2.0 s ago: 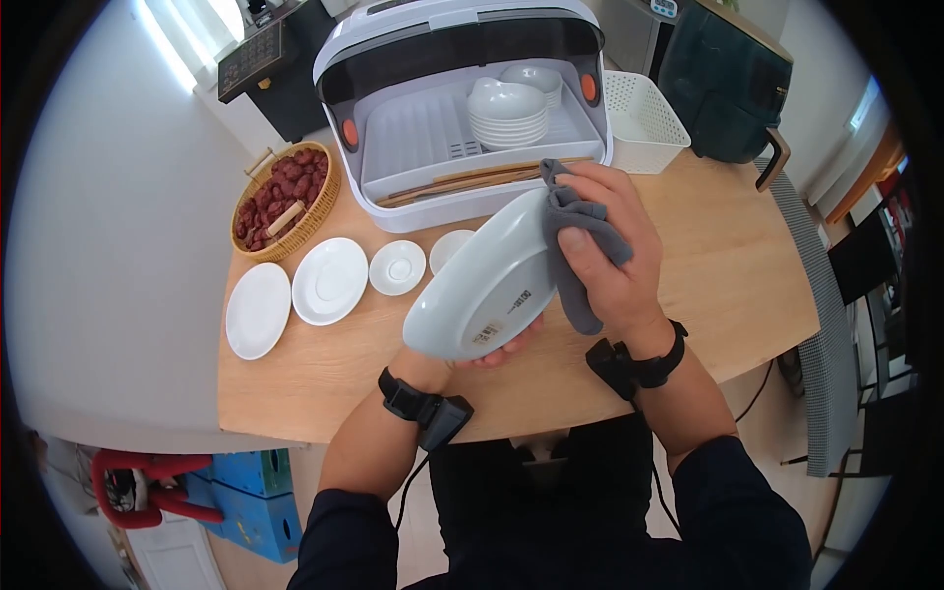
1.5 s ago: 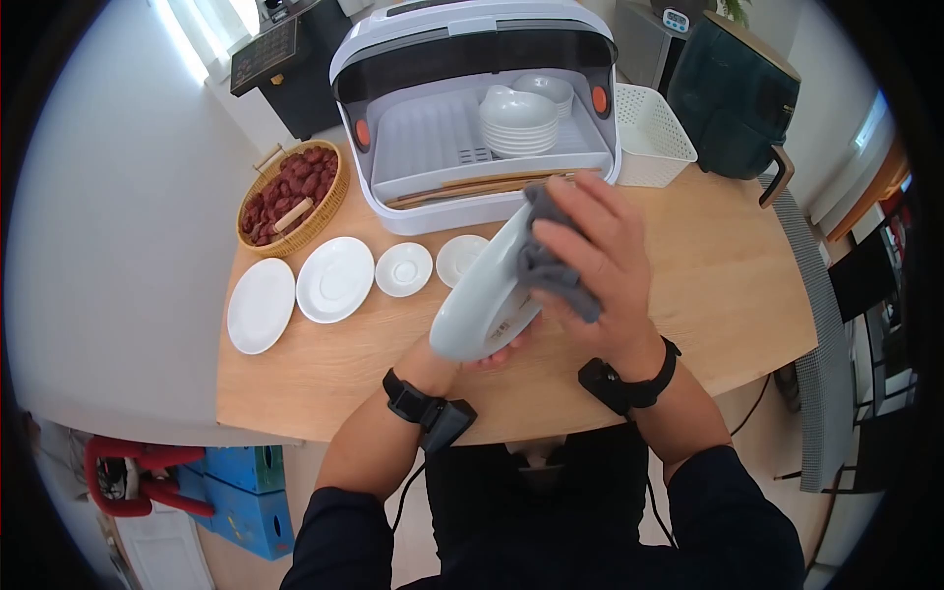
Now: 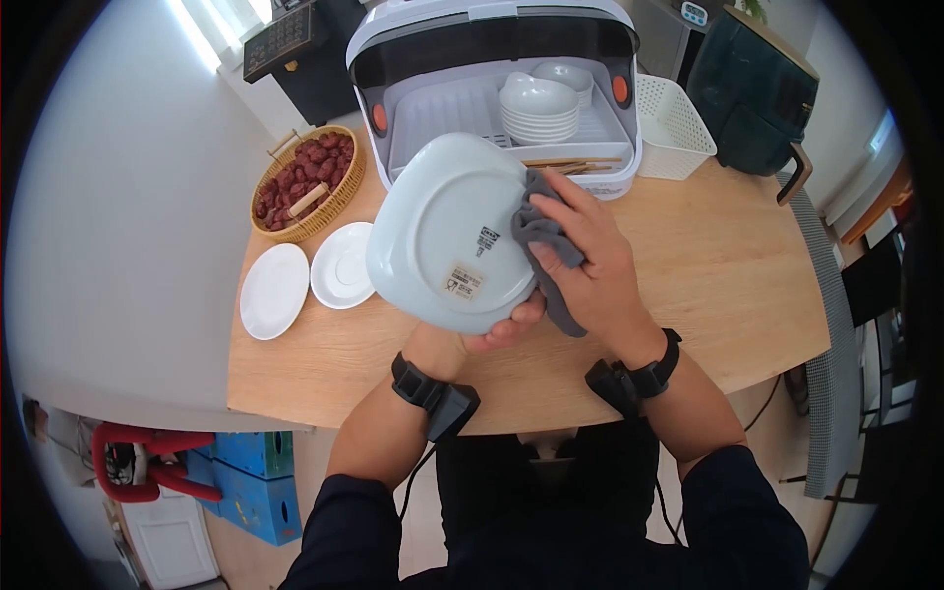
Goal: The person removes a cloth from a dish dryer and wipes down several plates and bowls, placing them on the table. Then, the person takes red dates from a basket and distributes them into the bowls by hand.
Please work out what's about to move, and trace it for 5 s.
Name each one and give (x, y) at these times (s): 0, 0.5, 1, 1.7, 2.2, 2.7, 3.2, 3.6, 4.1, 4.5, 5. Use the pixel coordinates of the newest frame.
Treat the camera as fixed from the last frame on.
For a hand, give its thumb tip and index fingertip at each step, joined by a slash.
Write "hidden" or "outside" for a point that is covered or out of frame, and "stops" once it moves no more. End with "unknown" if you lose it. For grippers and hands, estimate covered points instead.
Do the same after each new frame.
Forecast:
pale blue square plate: (456, 233) (436, 204) (489, 194) (519, 196) (496, 207) (494, 210) (541, 247) (538, 244) (563, 276) (537, 239) (530, 235)
gray cloth: (541, 240) (576, 267) (573, 278) (610, 259) (598, 263) (551, 249) (566, 223) (578, 204) (529, 246) (579, 209) (564, 217)
left hand: (464, 223)/(537, 258) (430, 214)/(463, 220) (424, 209)/(439, 197) (494, 226)/(506, 203) (451, 213)/(476, 192) (447, 205)/(483, 190) (480, 221)/(520, 216) (475, 220)/(518, 212) (508, 241)/(547, 235) (485, 226)/(519, 216) (469, 223)/(516, 210)
right hand: (534, 252)/(532, 206) (572, 211)/(548, 207) (576, 195)/(551, 189) (601, 177)/(569, 174) (573, 217)/(566, 201) (555, 249)/(551, 218) (568, 239)/(565, 197) (595, 222)/(584, 190) (552, 267)/(524, 234) (582, 233)/(574, 197) (566, 237)/(560, 203)

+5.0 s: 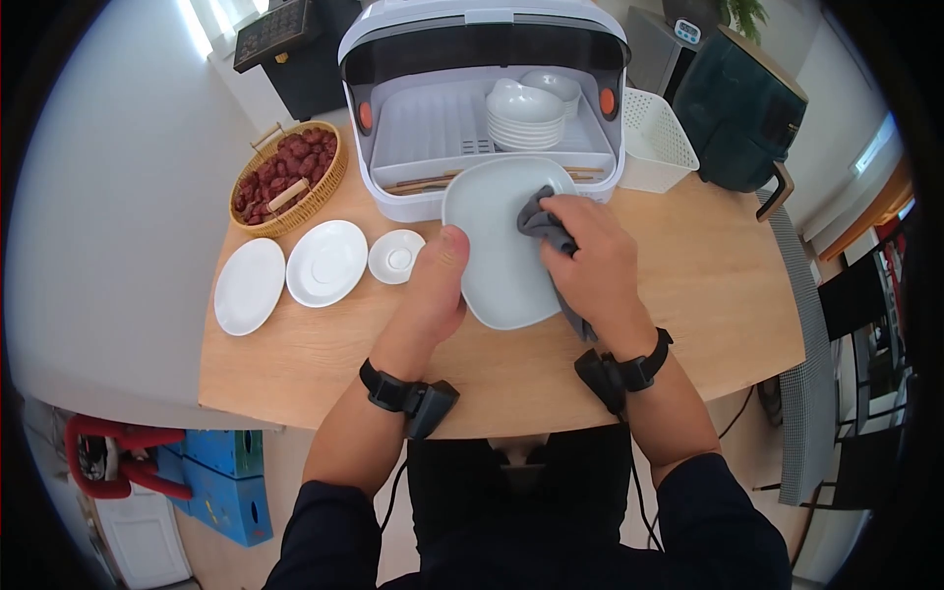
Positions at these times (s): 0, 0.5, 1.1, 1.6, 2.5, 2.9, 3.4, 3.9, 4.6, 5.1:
pale blue square plate: (509, 240) (515, 240) (528, 265) (488, 225) (472, 222) (470, 220) (457, 220) (447, 209) (465, 219) (466, 218)
gray cloth: (544, 224) (497, 310) (549, 222) (512, 303) (566, 286) (564, 282) (521, 264) (575, 251) (568, 288) (567, 287)
left hand: (450, 225)/(496, 215) (438, 210)/(498, 212) (472, 224)/(507, 224) (429, 203)/(462, 201) (368, 198)/(435, 178) (386, 197)/(434, 181) (391, 200)/(428, 187) (371, 198)/(408, 176) (360, 199)/(424, 175) (360, 198)/(425, 174)
right hand: (545, 244)/(541, 210) (512, 317)/(489, 293) (562, 243)/(552, 210) (525, 305)/(507, 289) (543, 242)/(527, 211) (545, 230)/(534, 204) (527, 277)/(509, 251) (576, 218)/(565, 193) (541, 238)/(534, 216) (541, 240)/(533, 212)

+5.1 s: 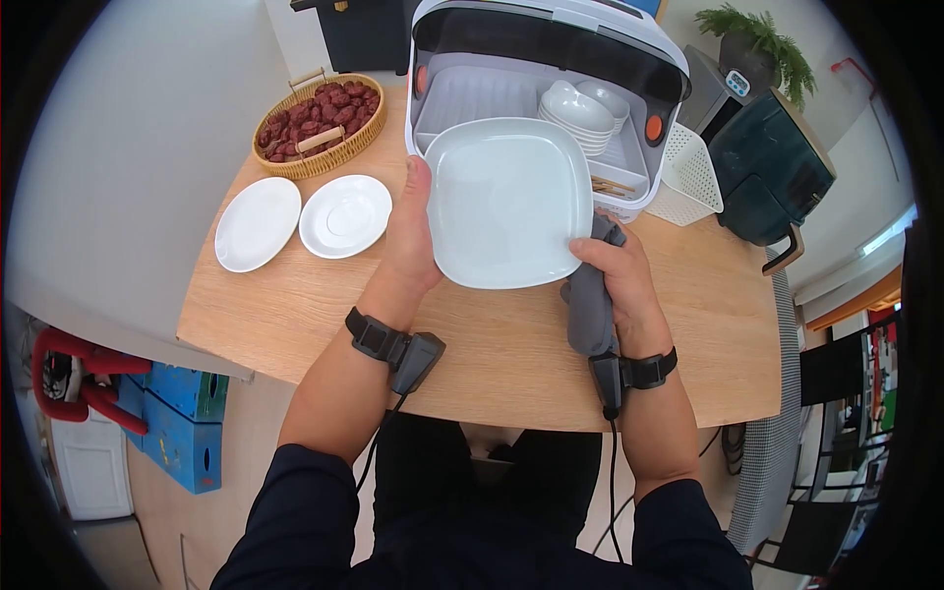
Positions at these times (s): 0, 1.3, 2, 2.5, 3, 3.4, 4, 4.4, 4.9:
pale blue square plate: (509, 202) (509, 203) (508, 203) (508, 203) (522, 196) (516, 194) (547, 234) (543, 233) (536, 219)
gray cloth: (588, 291) (589, 290) (589, 291) (589, 290) (594, 283) (621, 245) (568, 248) (568, 255) (609, 297)
right hand: (576, 240)/(569, 212) (575, 243)/(565, 218) (576, 243)/(567, 214) (576, 244)/(566, 216) (592, 232)/(583, 204) (622, 211)/(633, 194) (571, 255)/(566, 219) (570, 260)/(569, 222) (636, 200)/(598, 189)

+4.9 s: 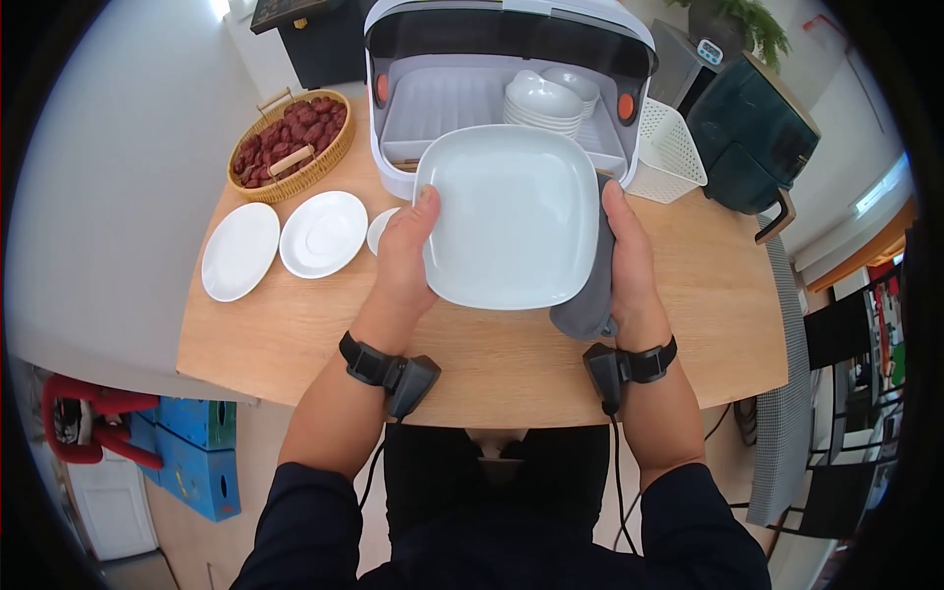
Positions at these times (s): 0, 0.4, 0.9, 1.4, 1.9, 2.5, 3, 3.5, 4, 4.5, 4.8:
pale blue square plate: (507, 217) (511, 225) (488, 197) (469, 189) (461, 181) (473, 188) (474, 189) (487, 184) (424, 230) (440, 237) (480, 266)
gray cloth: (593, 288) (535, 233) (533, 319) (543, 242) (606, 239) (573, 272) (575, 276) (577, 265) (561, 268) (567, 244) (584, 242)
left hand: (428, 184)/(471, 178) (461, 206)/(483, 204) (419, 184)/(451, 173) (401, 179)/(432, 166) (387, 176)/(419, 156) (379, 171)/(432, 148) (369, 171)/(431, 151) (405, 176)/(425, 165) (419, 207)/(500, 229) (466, 211)/(532, 272) (477, 222)/(534, 258)
right hand: (610, 184)/(570, 178) (545, 248)/(540, 204) (541, 337)/(510, 302) (545, 250)/(540, 216) (608, 213)/(601, 184) (570, 211)/(557, 201) (569, 217)/(555, 200) (574, 219)/(573, 193) (544, 293)/(547, 233) (552, 255)/(565, 198) (556, 252)/(584, 186)

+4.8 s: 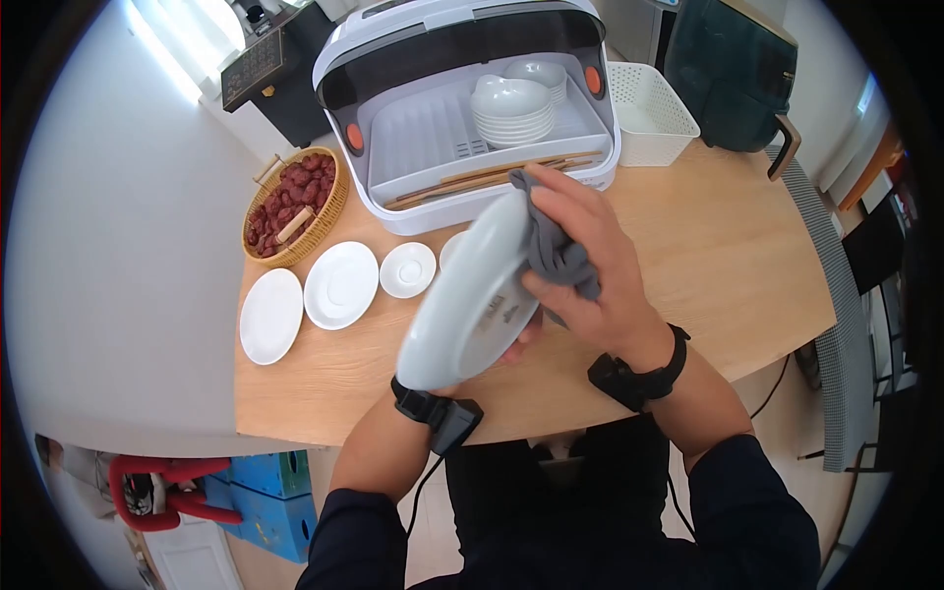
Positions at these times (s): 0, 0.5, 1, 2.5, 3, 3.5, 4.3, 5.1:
pale blue square plate: (472, 291) (477, 231) (467, 216) (515, 265) (471, 232) (532, 269) (456, 229) (494, 210)
gray cloth: (556, 246) (544, 351) (577, 263) (541, 226) (531, 281) (508, 276) (596, 228) (600, 253)
left hand: (454, 251)/(527, 267) (408, 223)/(428, 225) (417, 223)/(447, 198) (467, 236)/(510, 241) (402, 221)/(443, 205) (467, 239)/(505, 239) (400, 224)/(438, 200) (454, 234)/(469, 239)
right hand: (532, 263)/(538, 190) (516, 260)/(490, 246) (556, 203)/(549, 187) (553, 241)/(534, 207) (538, 297)/(523, 285) (530, 274)/(502, 253) (591, 172)/(572, 161) (576, 192)/(557, 192)

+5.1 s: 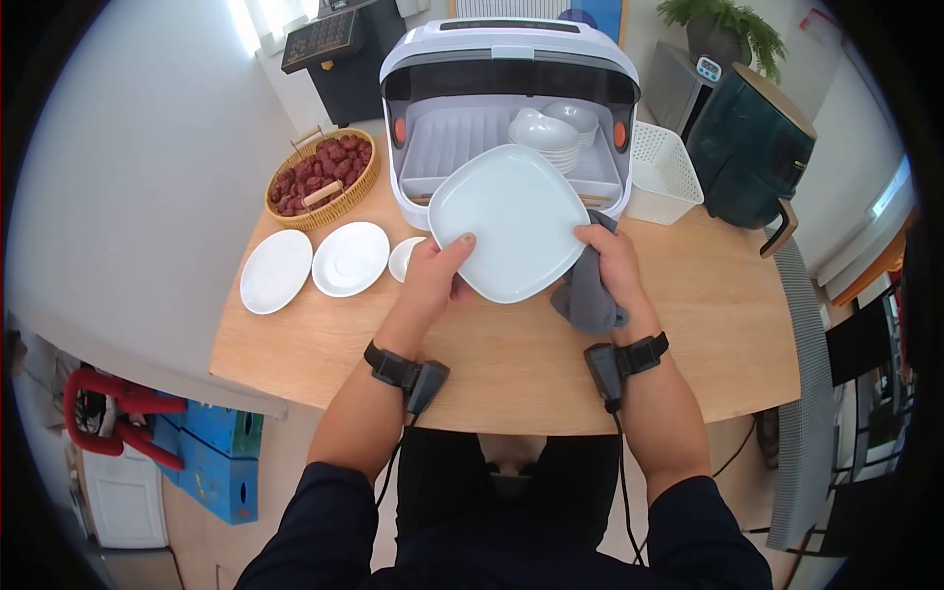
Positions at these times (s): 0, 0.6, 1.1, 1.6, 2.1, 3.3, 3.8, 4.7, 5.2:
pale blue square plate: (509, 223) (418, 270) (286, 367) (290, 353) (294, 353) (297, 347) stops
gray cloth: (588, 283) (577, 277) (566, 287) (566, 288) (568, 287) (569, 287) (576, 282) (583, 274) (593, 272)
white bowl with tab handle: (544, 131) (544, 131) (544, 131) (544, 131) (544, 131) (544, 131) (544, 131) (547, 133) (557, 182)
left hand: (468, 236)/(479, 245) (373, 295)/(393, 293) (264, 390)/(282, 393) (274, 385)/(282, 384) (280, 382)/(288, 390) (281, 377)/(270, 377) (427, 241)/(425, 235) (510, 128)/(504, 126) (520, 163)/(503, 143)
right hand: (580, 226)/(564, 223) (577, 215)/(556, 223) (558, 224)/(541, 234) (556, 227)/(540, 235) (557, 228)/(541, 236) (559, 228)/(543, 235) (570, 223)/(552, 226) (581, 217)/(558, 218) (599, 202)/(575, 203)

